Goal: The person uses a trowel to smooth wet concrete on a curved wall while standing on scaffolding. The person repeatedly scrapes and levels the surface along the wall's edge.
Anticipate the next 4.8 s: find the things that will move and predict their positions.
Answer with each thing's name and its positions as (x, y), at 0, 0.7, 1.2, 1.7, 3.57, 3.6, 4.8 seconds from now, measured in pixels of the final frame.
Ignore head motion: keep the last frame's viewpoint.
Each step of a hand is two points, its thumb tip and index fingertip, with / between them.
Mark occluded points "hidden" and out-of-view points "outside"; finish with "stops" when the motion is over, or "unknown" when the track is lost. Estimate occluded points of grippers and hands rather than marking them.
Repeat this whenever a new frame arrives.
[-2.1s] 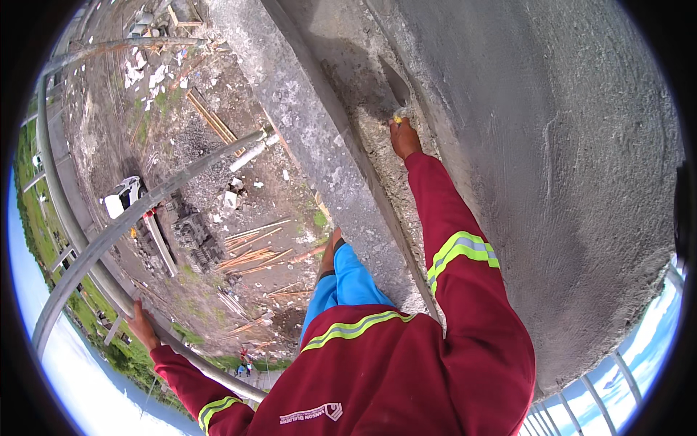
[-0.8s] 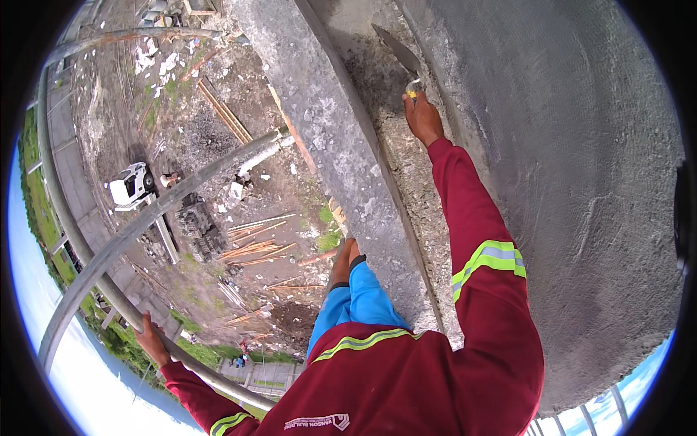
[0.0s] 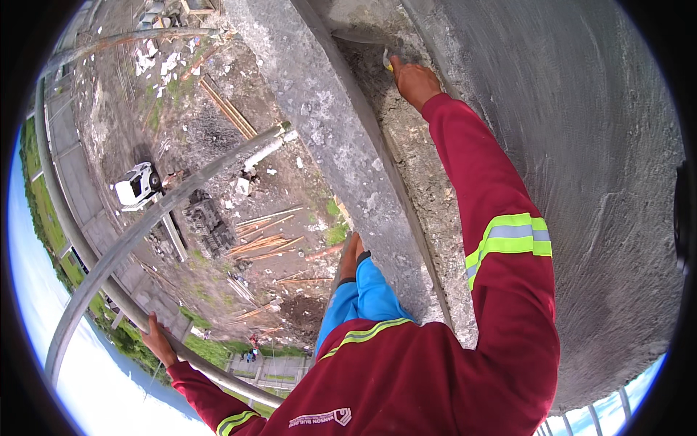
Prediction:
pointed steel trowel with yellow handle: (368, 39) (383, 81) (421, 95) (382, 58) (410, 142) (412, 144) (410, 92)
right hand: (400, 75)/(401, 68) (408, 121)/(410, 104) (421, 142)/(429, 128) (405, 95)/(408, 82) (432, 183)/(435, 170) (435, 187)/(438, 173) (415, 136)/(425, 130)

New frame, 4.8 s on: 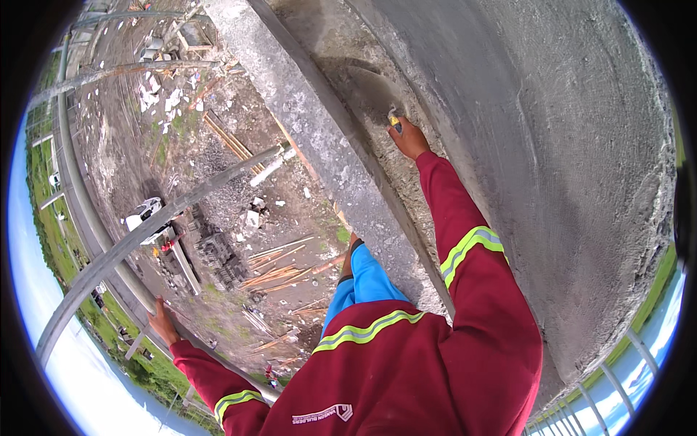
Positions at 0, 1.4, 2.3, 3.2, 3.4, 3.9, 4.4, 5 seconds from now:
pointed steel trowel with yellow handle: (378, 94) (390, 128) (392, 153) (296, 239) (281, 198) (358, 108) (360, 99) (346, 50)
left hand: (157, 296)/(156, 302) (158, 294)/(155, 299) (157, 295)/(157, 299) (163, 291)/(160, 299) (161, 291)/(159, 298) (165, 288)/(160, 294) (168, 285)/(161, 290) (171, 289)/(163, 294)
right hand: (387, 129)/(397, 124) (403, 183)/(407, 179) (407, 175)/(409, 187) (320, 271)/(317, 251) (319, 241)/(325, 219) (358, 157)/(374, 140) (362, 145)/(364, 151) (349, 95)/(351, 102)

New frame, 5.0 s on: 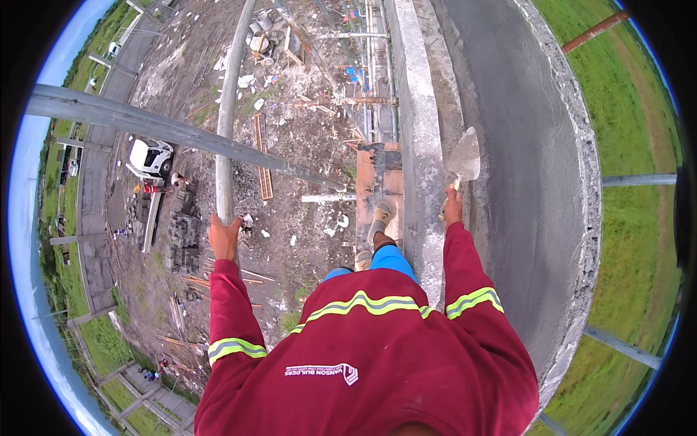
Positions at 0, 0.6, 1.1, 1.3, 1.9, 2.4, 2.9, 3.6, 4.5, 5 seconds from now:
pointed steel trowel with yellow handle: (463, 161) (451, 157) (449, 157) (448, 159) (456, 158) (453, 190) (449, 167) (457, 148) (459, 113) (452, 106)
left hand: (237, 218)/(220, 217) (233, 229)/(217, 227) (255, 121)/(240, 104) (234, 98)/(210, 91) (229, 91)/(212, 94) (218, 95)/(201, 98) (213, 93)/(200, 99) (217, 92)/(202, 97) stops
right hand: (451, 186)/(444, 190) (431, 176)/(434, 179) (429, 178)/(435, 180) (429, 179)/(435, 180) (437, 182)/(436, 186) (451, 206)/(443, 216) (450, 184)/(444, 195) (451, 166)/(456, 173) (454, 129)/(456, 136) (450, 117)/(453, 127)

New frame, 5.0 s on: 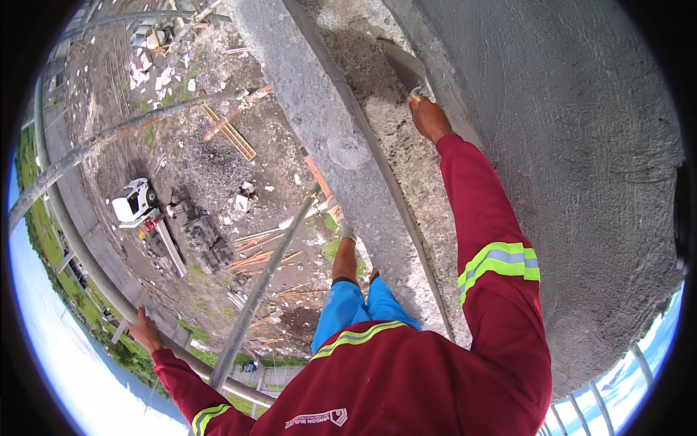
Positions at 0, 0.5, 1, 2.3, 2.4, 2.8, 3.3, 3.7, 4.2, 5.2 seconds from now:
pointed steel trowel with yellow handle: (407, 71) (383, 58) (389, 80) (384, 133) (387, 137) (414, 123) (459, 143) (442, 142) (445, 145) (431, 116)
right hand: (411, 99)/(420, 105) (394, 92)/(403, 94) (397, 124)/(405, 121) (409, 161)/(418, 157) (408, 163)/(419, 159) (417, 164)/(423, 163) (442, 175)/(446, 174) (440, 176)/(442, 181) (446, 178)/(441, 184) (437, 151)/(437, 157)

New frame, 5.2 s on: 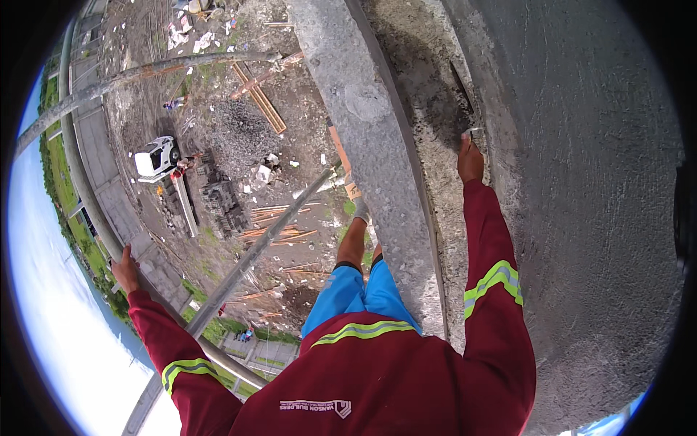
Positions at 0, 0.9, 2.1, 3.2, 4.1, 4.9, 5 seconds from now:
pointed steel trowel with yellow handle: (465, 98) (467, 66) (443, 80) (470, 100) (464, 90) (459, 124) (456, 128)
right hand: (468, 135)/(466, 144) (457, 97)/(456, 112) (451, 106)/(452, 126) (459, 135)/(451, 151) (454, 122)/(443, 145) (453, 157)/(443, 180) (454, 159)/(445, 180)

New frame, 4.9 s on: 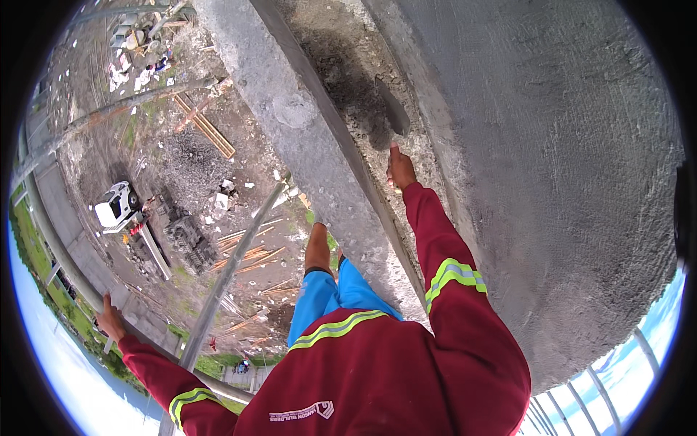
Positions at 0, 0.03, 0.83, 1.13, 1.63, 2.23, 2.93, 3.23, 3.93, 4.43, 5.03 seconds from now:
pointed steel trowel with yellow handle: (394, 112) (391, 117) (366, 61) (369, 68) (393, 104) (394, 121) (366, 100) (360, 93) (364, 95) (198, 191) (377, 56)
right hand: (394, 144)/(388, 169) (395, 146)/(391, 169) (371, 91)/(378, 97) (380, 98)/(390, 98) (399, 141)/(402, 143) (397, 153)/(394, 161) (370, 124)/(377, 127) (368, 110)/(372, 125) (387, 131)/(378, 142) (239, 223)/(243, 199) (383, 96)/(393, 92)

